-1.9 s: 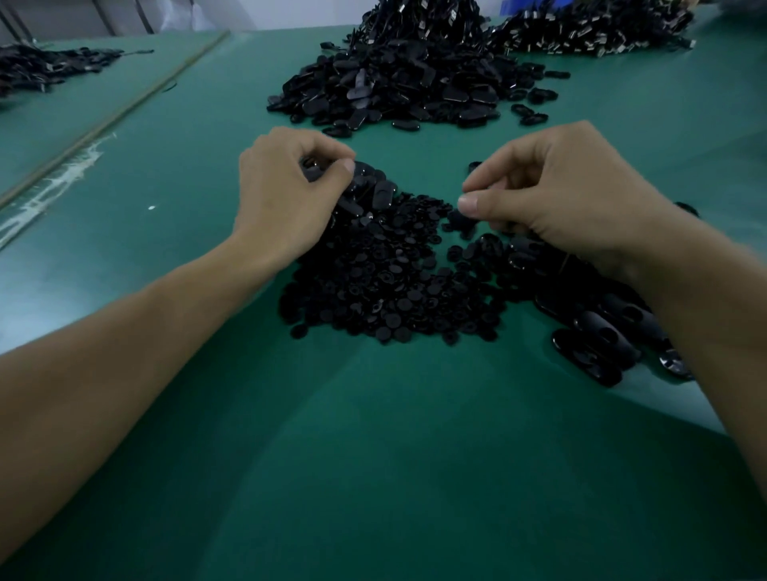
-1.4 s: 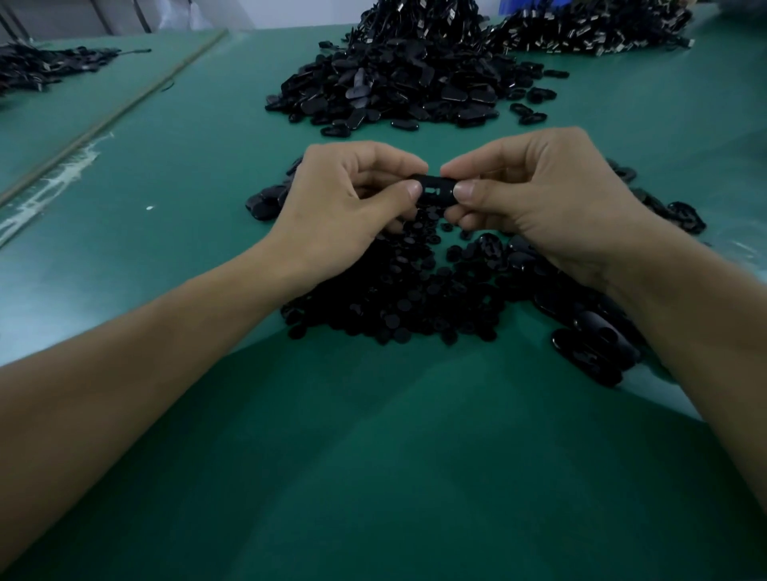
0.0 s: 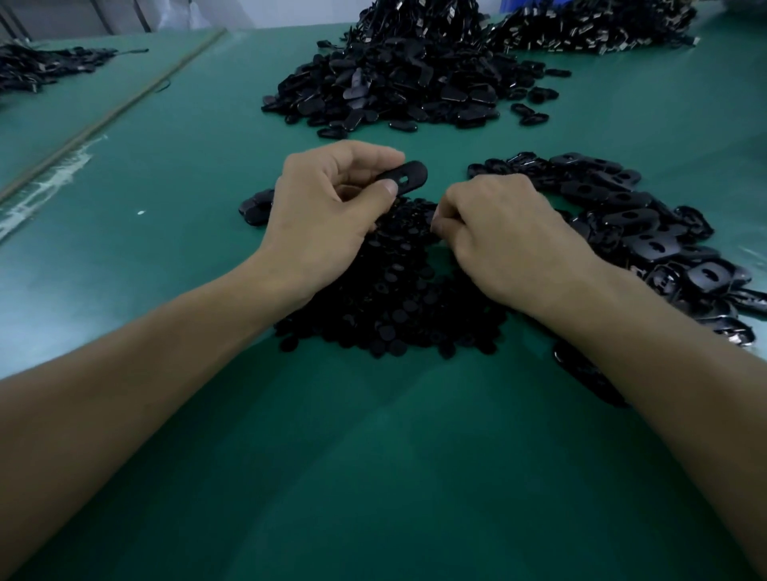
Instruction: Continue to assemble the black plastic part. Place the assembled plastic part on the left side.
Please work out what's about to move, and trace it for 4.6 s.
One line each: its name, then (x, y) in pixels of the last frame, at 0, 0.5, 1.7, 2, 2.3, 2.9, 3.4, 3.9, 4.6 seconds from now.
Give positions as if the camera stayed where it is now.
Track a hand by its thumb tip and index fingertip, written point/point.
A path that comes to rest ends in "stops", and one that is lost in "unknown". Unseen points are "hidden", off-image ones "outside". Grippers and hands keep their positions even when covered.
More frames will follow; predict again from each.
black oval plastic shell: (401, 180) (408, 188) (414, 191) (416, 192) (409, 199) (409, 194) (415, 197) (414, 199) (333, 176)
left hand: (391, 182)/(402, 159) (398, 187)/(412, 165) (410, 201)/(422, 166) (412, 199)/(425, 165) (411, 209)/(431, 180) (418, 207)/(423, 167) (413, 210)/(421, 188) (418, 207)/(423, 196) (326, 160)/(325, 141)
right hand: (443, 213)/(440, 227) (437, 205)/(425, 191) (431, 191)/(434, 183) (431, 197)/(448, 183) (439, 198)/(447, 195) (425, 194)/(423, 185) (422, 204)/(429, 193) (425, 205)/(427, 197) (461, 236)/(482, 245)

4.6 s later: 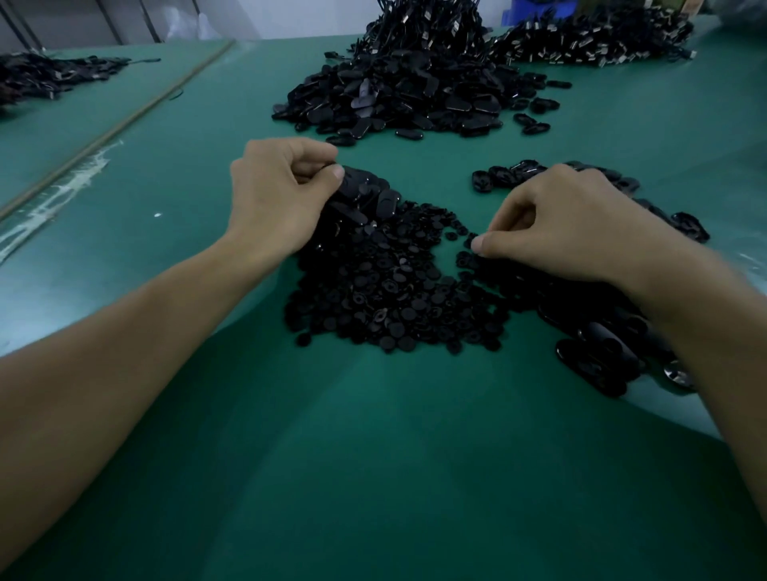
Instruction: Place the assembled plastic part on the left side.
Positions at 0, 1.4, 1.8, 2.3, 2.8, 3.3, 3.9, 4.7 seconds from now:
black oval plastic shell: hidden (437, 199) (414, 190) (415, 194) (414, 190) (423, 191) (427, 194) (416, 205)
left hand: (338, 166)/(337, 148) (418, 190)/(425, 183) (400, 181)/(410, 174) (403, 187)/(407, 178) (402, 188)/(401, 179) (416, 194)/(422, 176) (422, 205)/(438, 175) (422, 214)/(435, 187)
right hand: (467, 239)/(486, 247) (449, 203)/(453, 191) (459, 217)/(455, 215) (448, 221)/(452, 234) (449, 179)/(444, 192) (441, 183)/(430, 180) (441, 194)/(465, 179) (443, 205)/(463, 189)

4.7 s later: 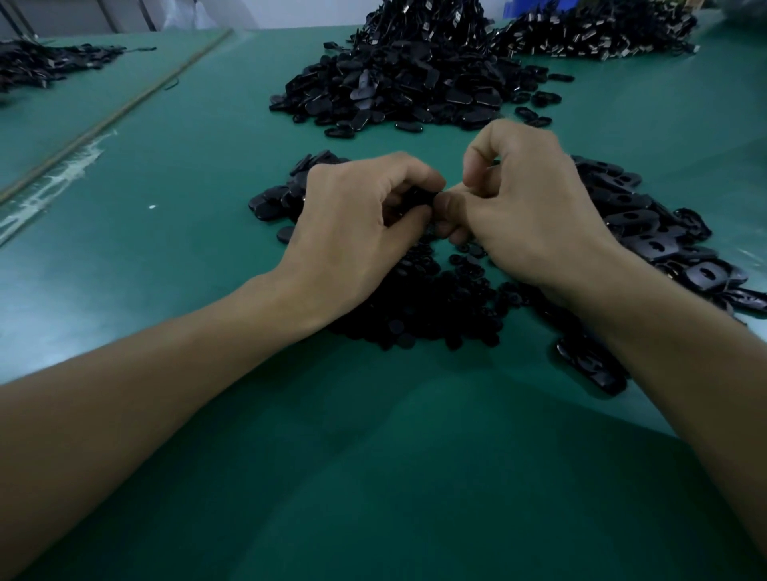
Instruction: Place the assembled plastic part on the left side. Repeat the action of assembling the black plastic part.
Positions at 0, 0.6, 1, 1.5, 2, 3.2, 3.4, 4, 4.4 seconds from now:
black oval plastic shell: (416, 198) (413, 193) (420, 188) (423, 192) (421, 194) (323, 182) hidden hidden hidden
black oval plastic shell: hidden hidden hidden hidden hidden (507, 220) (504, 220) (498, 215) (452, 194)
left hand: (421, 207)/(435, 179) (420, 205)/(424, 175) (424, 205)/(417, 173) (428, 209)/(419, 179) (422, 202)/(408, 175) (346, 173)/(344, 162) (347, 165)/(349, 161) (374, 173)/(380, 175) (410, 178)/(410, 167)
right hand: (443, 198)/(464, 182) (426, 199)/(429, 183) (435, 198)/(439, 184) (437, 195)/(439, 187) (444, 191)/(434, 183) (506, 214)/(516, 214) (499, 214)/(525, 218) (499, 217)/(518, 227) (468, 184)/(448, 184)

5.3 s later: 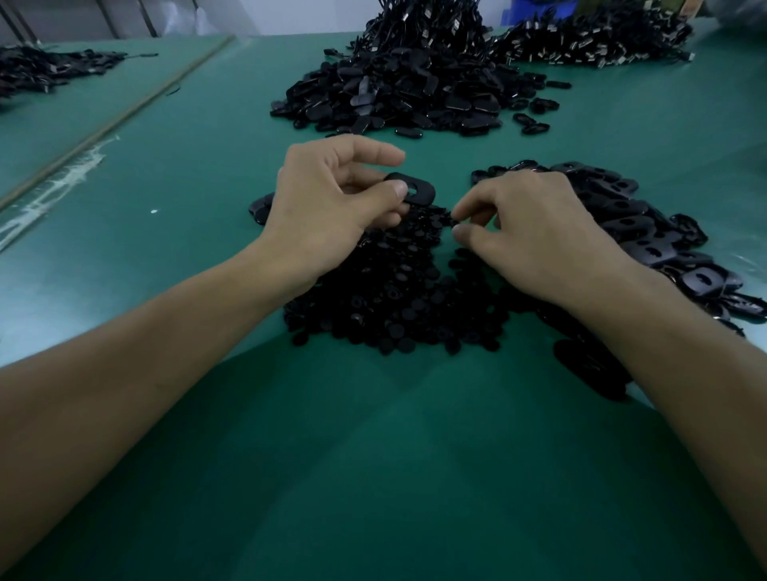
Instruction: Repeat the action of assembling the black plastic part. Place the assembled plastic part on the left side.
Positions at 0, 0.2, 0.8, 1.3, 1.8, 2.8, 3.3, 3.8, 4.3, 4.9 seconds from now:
black oval plastic shell: (410, 189) (404, 188) (405, 190) (408, 194) (415, 192) (431, 193) (412, 199) (418, 199) (424, 205) (420, 215)
left hand: (401, 187)/(400, 166) (395, 187)/(397, 171) (395, 188)/(392, 177) (399, 194)/(397, 183) (407, 193)/(406, 182) (423, 202)/(427, 181) (424, 206)/(426, 183) (425, 211)/(426, 171) (428, 219)/(419, 185) (423, 219)/(415, 194)
right hand: (452, 218)/(451, 211) (460, 223)/(475, 237) (447, 198)/(450, 198) (448, 194)/(440, 194) (443, 189)/(445, 180) (436, 191)/(462, 182) (431, 197)/(458, 195) (430, 202)/(428, 190) (432, 205)/(438, 200) (437, 210)/(421, 202)

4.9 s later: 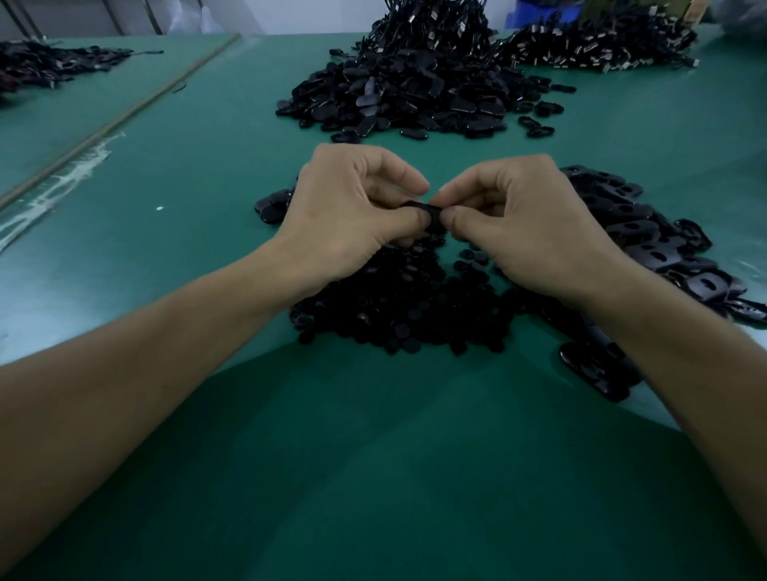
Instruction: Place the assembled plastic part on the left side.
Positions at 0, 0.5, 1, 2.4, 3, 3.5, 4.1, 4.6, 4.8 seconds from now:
black oval plastic shell: (427, 216) (354, 180) hidden hidden hidden hidden hidden hidden hidden
black oval plastic shell: hidden hidden (466, 194) (440, 202) (408, 191) (416, 191) (411, 187) (422, 178) (425, 180)
left hand: (429, 220)/(422, 195) (350, 173)/(344, 168) (371, 167)/(372, 170) (423, 202)/(427, 194) (419, 177)/(415, 171) (409, 179)/(403, 169) (400, 181)/(398, 170) (409, 176)/(404, 167) (413, 178)/(409, 170)
right hand: (444, 212)/(428, 203) (525, 231)/(505, 225) (462, 211)/(463, 188) (457, 188)/(447, 179) (461, 233)/(469, 243) (473, 200)/(480, 216) (451, 187)/(442, 196) (453, 203)/(456, 189) (450, 197)/(450, 187)

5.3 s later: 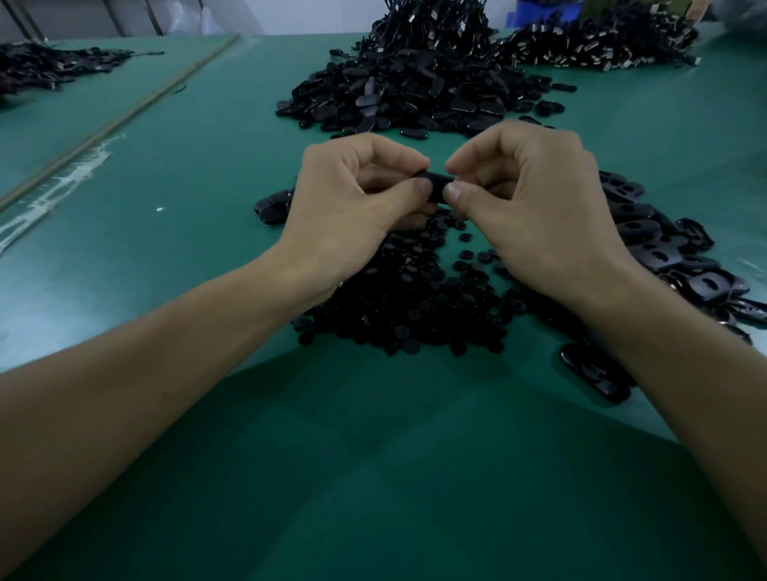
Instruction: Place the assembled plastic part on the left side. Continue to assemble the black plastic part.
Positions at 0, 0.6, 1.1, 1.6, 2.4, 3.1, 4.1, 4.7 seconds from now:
black oval plastic shell: (435, 187) (440, 185) (433, 194) (419, 192) (429, 195) (431, 206) (357, 192) (365, 204)
left hand: (428, 188)/(424, 174) (431, 188)/(431, 174) (435, 205)/(434, 184) (421, 201)/(421, 173) (426, 207)/(428, 184) (430, 213)/(430, 188) (356, 178)/(350, 168) (361, 169)/(365, 172)
right hand: (447, 183)/(447, 166) (449, 189)/(476, 174) (443, 198)/(483, 183) (439, 200)/(451, 191) (441, 201)/(438, 191) (440, 209)/(445, 207) (540, 230)/(514, 211) (530, 208)/(512, 189)

